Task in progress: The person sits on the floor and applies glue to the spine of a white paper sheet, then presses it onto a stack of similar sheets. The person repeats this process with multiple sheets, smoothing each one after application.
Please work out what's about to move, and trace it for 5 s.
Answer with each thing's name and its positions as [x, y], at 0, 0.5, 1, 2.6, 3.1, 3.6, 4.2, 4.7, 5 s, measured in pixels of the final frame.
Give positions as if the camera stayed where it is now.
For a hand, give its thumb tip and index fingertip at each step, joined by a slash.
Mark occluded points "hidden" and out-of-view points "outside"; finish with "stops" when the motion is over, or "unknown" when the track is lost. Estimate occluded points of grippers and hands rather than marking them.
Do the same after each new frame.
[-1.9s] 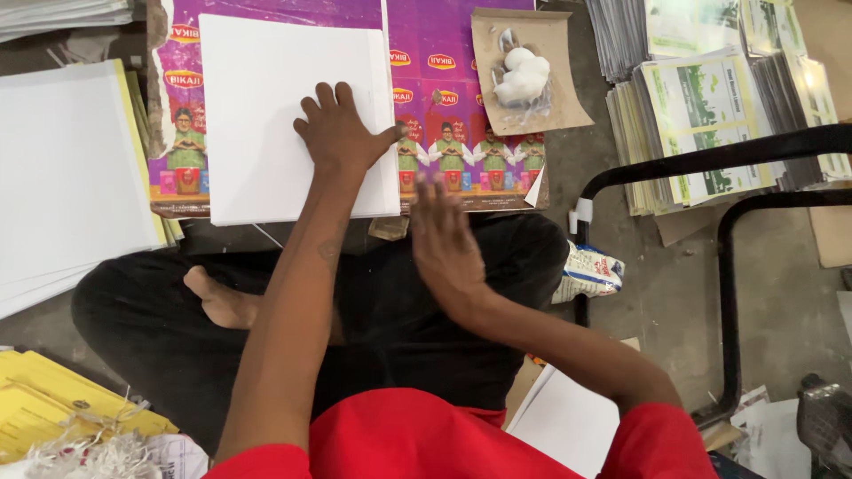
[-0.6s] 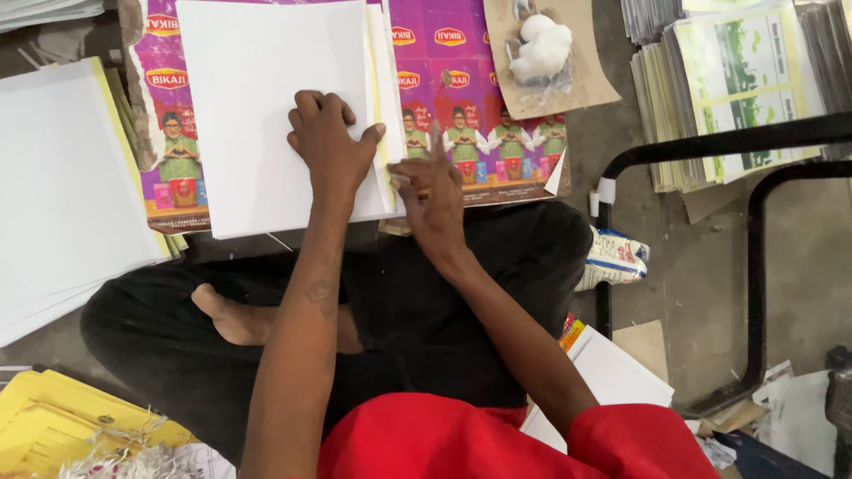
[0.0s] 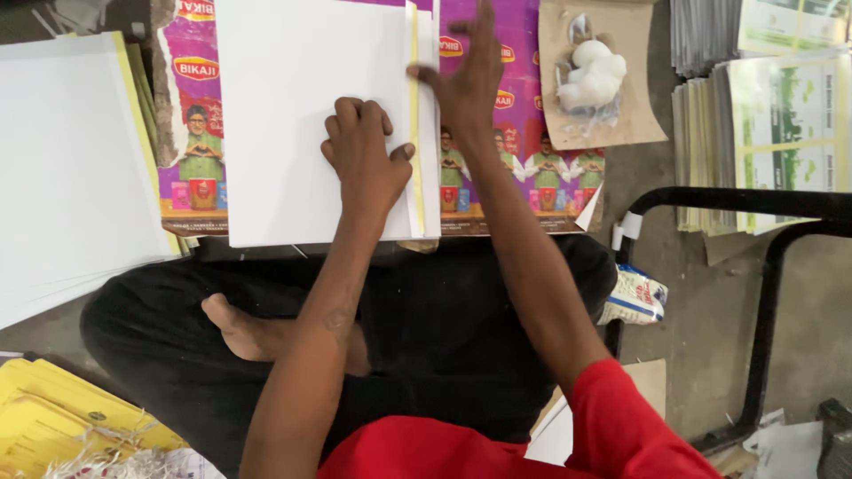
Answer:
white paper sheet with yellow spine: [324, 120] [324, 124] [330, 141] [48, 136] [43, 176] stops
left hand: [409, 153]/[386, 134] [404, 156]/[403, 110] [409, 158]/[411, 114] [59, 175]/outside unknown
right hand: [411, 74]/[469, 15] [406, 49]/outside [419, 219]/[493, 140] [459, 254]/[491, 219] [634, 199]/[665, 143] [615, 114]/[615, 79] [528, 189]/[558, 153] [410, 182]/[408, 134] [403, 186]/[408, 134]

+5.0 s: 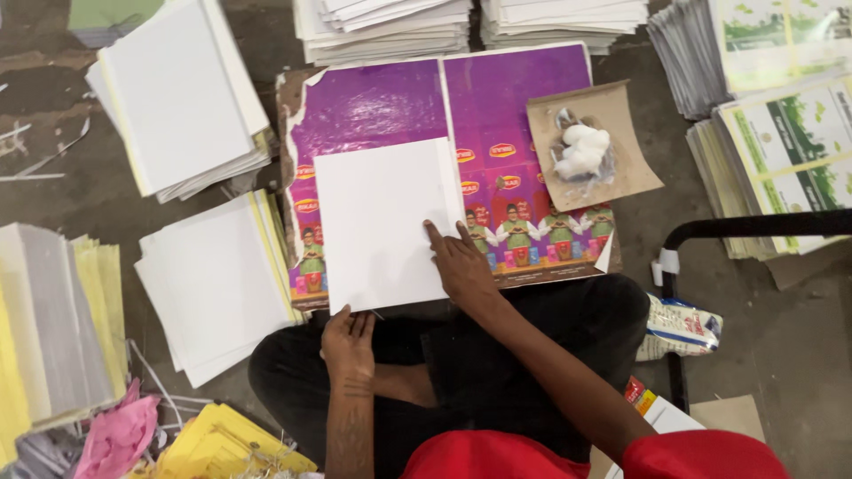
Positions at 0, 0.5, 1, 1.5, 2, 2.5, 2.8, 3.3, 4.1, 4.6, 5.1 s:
white paper sheet with yellow spine: [390, 224] [388, 226] [383, 227] [379, 230] [380, 230] [376, 239] [376, 239] [376, 239] [376, 239] [376, 239] [369, 245]
left hand: [338, 317]/[346, 311] [343, 300]/[340, 301] [345, 304]/[338, 307] [380, 266]/[378, 235] [402, 212]/[401, 200] [399, 225]/[400, 194] [397, 225]/[398, 194] [392, 222]/[393, 193] [412, 223]/[402, 204] [439, 227]/[397, 206] [444, 235]/[396, 212]
right hand: [435, 256]/[431, 220] [432, 261]/[430, 223] [432, 259]/[430, 224] [435, 259]/[431, 222] [433, 260]/[436, 219] [446, 169]/[438, 148] [440, 168]/[428, 153] [458, 228]/[432, 209] [483, 332]/[464, 297] [466, 327]/[449, 290] [487, 316]/[485, 270]

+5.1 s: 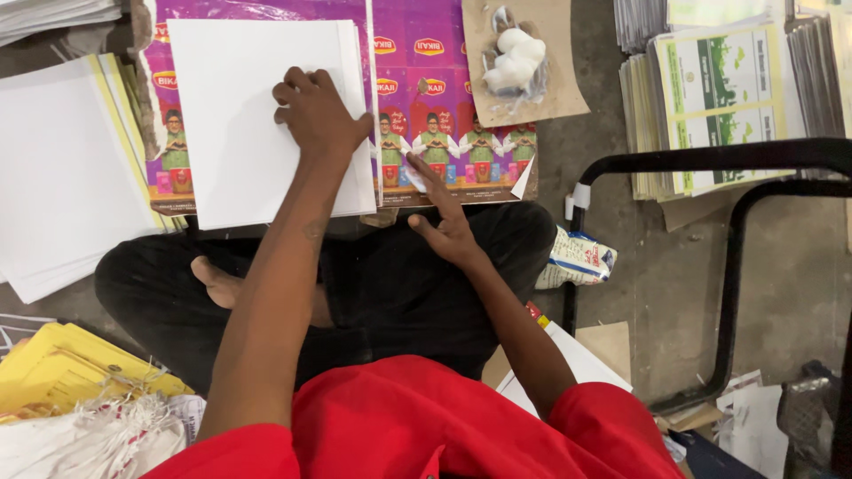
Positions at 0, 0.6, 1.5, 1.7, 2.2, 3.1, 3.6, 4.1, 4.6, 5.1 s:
white paper sheet with yellow spine: [270, 122] [273, 122] [274, 114] [271, 112] [271, 108] [279, 112] [277, 107] [282, 106] [282, 106] [298, 120]
left hand: [367, 123]/[308, 83] [361, 118]/[310, 81] [351, 116]/[312, 68] [352, 111]/[308, 66] [354, 115]/[306, 64] [343, 113]/[304, 59] [348, 111]/[311, 59] [350, 108]/[315, 57] [350, 106]/[315, 56] [281, 142]/[189, 114]
right hand: [406, 219]/[410, 166] [386, 151]/[416, 103] [360, 145]/[390, 95] [358, 145]/[386, 95] [363, 136]/[397, 89] [339, 6]/outside [356, 142]/[363, 70] [356, 194]/[349, 151] [361, 211]/[345, 182] [391, 201]/[442, 144]

